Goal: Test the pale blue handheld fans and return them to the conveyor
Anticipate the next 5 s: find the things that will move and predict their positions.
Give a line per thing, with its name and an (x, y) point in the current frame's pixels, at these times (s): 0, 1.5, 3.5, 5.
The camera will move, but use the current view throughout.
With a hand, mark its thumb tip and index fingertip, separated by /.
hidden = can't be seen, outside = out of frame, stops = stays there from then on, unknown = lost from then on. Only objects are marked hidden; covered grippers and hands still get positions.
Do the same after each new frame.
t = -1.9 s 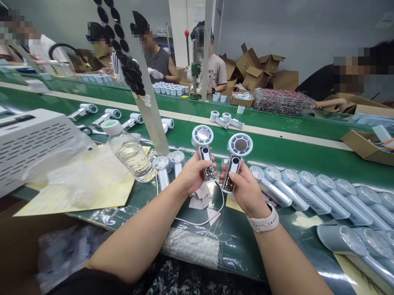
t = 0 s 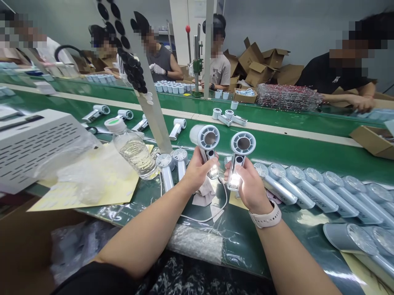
pale blue handheld fan: hidden (214, 162) (184, 176) outside
pale blue handheld fan: (239, 157) (242, 166) hidden outside
pale blue handheld fan: (180, 161) (180, 161) hidden (195, 158)
right hand: (234, 163)/(234, 163) (248, 161)/(238, 164) unknown

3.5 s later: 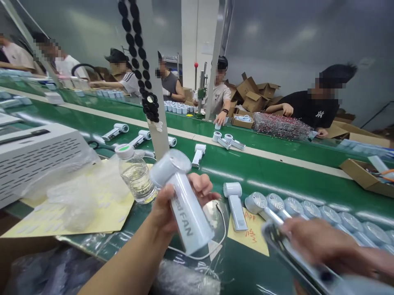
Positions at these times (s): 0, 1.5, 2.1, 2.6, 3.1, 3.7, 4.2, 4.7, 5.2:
pale blue handheld fan: (182, 197) outside hidden hidden hidden hidden hidden hidden hidden
pale blue handheld fan: hidden (198, 180) (199, 165) (196, 177) (194, 171) (191, 173) (193, 176) (190, 174) (194, 178)
pale blue handheld fan: (199, 153) (199, 153) (199, 153) (194, 165) (201, 175) (196, 181) (194, 183) (200, 179) (198, 184)
white charging cable: (202, 257) (202, 257) (202, 257) (202, 257) (202, 257) (194, 266) stops
left hand: (191, 188)/(205, 187) (212, 177)/(205, 167) (198, 175)/(191, 156) (196, 162)/(202, 172) (189, 163)/(200, 169) (178, 166)/(198, 175) (181, 171)/(202, 180) (174, 163)/(197, 178) (177, 175)/(203, 184)

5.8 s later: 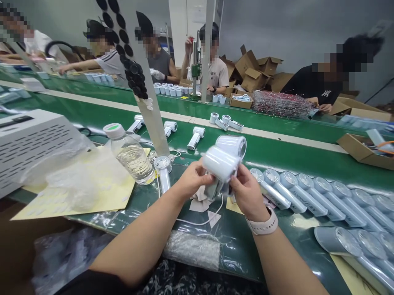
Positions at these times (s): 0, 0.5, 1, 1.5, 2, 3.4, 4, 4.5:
pale blue handheld fan: (217, 170) (204, 152) (206, 154) (205, 154) (208, 155) (211, 161) (210, 165) (216, 164)
pale blue handheld fan: (232, 152) (236, 162) (233, 164) (231, 166) (233, 165) (235, 168) (239, 172) (246, 169)
left hand: (214, 174)/(218, 164) (216, 171)/(213, 157) (216, 171)/(214, 156) (213, 166)/(210, 155) (217, 166)/(213, 158) (211, 160)/(209, 160) (223, 172)/(218, 165) (216, 166)/(218, 158)
right hand: (226, 175)/(224, 163) (228, 177)/(227, 168) (227, 175)/(226, 167) (226, 172)/(224, 170) (228, 172)/(226, 168) (244, 162)/(231, 164) (244, 167)/(233, 168) (254, 166)/(243, 164)

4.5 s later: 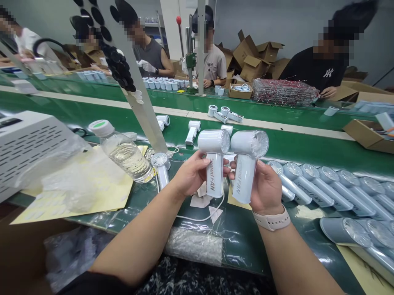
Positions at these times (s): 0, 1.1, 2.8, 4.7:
pale blue handheld fan: (214, 158) (214, 191) (183, 159) hidden
pale blue handheld fan: (246, 161) (256, 189) (306, 182) outside
left hand: (213, 160)/(216, 151) (218, 180)/(226, 174) (195, 154)/(199, 157) (225, 162)/(219, 154)
right hand: (255, 158)/(243, 157) (234, 201)/(245, 162) (277, 177)/(271, 171) outside

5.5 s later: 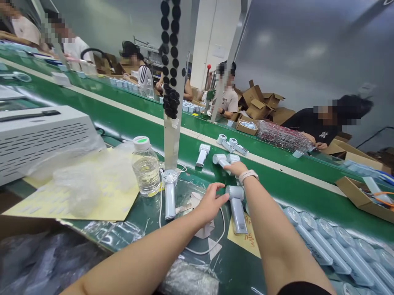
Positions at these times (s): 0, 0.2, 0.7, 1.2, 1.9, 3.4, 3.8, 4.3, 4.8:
pale blue handheld fan: (222, 161) (204, 165) hidden hidden (239, 200) (234, 195) (235, 196) (248, 204) (253, 208)
pale blue handheld fan: (233, 160) (218, 158) hidden hidden (270, 210) (270, 206) (258, 199) (265, 204) (263, 206)
white charging cable: (202, 252) (202, 252) (202, 252) (200, 274) (200, 266) (200, 263) (196, 267) (198, 255) (198, 255)
left hand: (229, 193)/(225, 187) (208, 169)/(215, 172) (205, 164)/(213, 174) (195, 166)/(211, 178) (193, 167)/(211, 182) (189, 165)/(209, 181) (192, 170)/(212, 184) (203, 175)/(220, 193) (212, 184)/(228, 204)
right hand: (222, 166)/(225, 167) (213, 175)/(219, 177) (221, 200)/(216, 197) (209, 217)/(214, 226) (207, 215)/(213, 228) (218, 206)/(216, 221) (220, 204)/(216, 219) (240, 199)/(242, 198) (236, 201)/(239, 198)

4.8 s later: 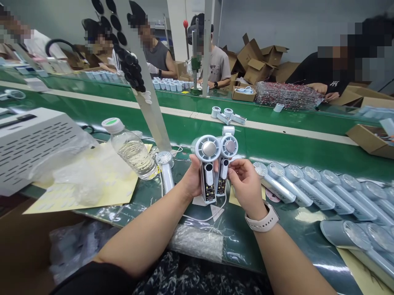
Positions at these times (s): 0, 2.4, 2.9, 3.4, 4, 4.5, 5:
pale blue handheld fan: (208, 164) (176, 151) (173, 149) (169, 149) (201, 161) (202, 161) (207, 165)
pale blue handheld fan: (226, 161) (196, 144) (191, 142) (190, 144) (219, 154) (221, 154) (224, 152)
left hand: (191, 155)/(217, 173) (152, 140)/(188, 155) (146, 136)/(184, 152) (144, 139)/(182, 153) (180, 157)/(209, 168) (183, 160)/(212, 169) (198, 168)/(215, 175)

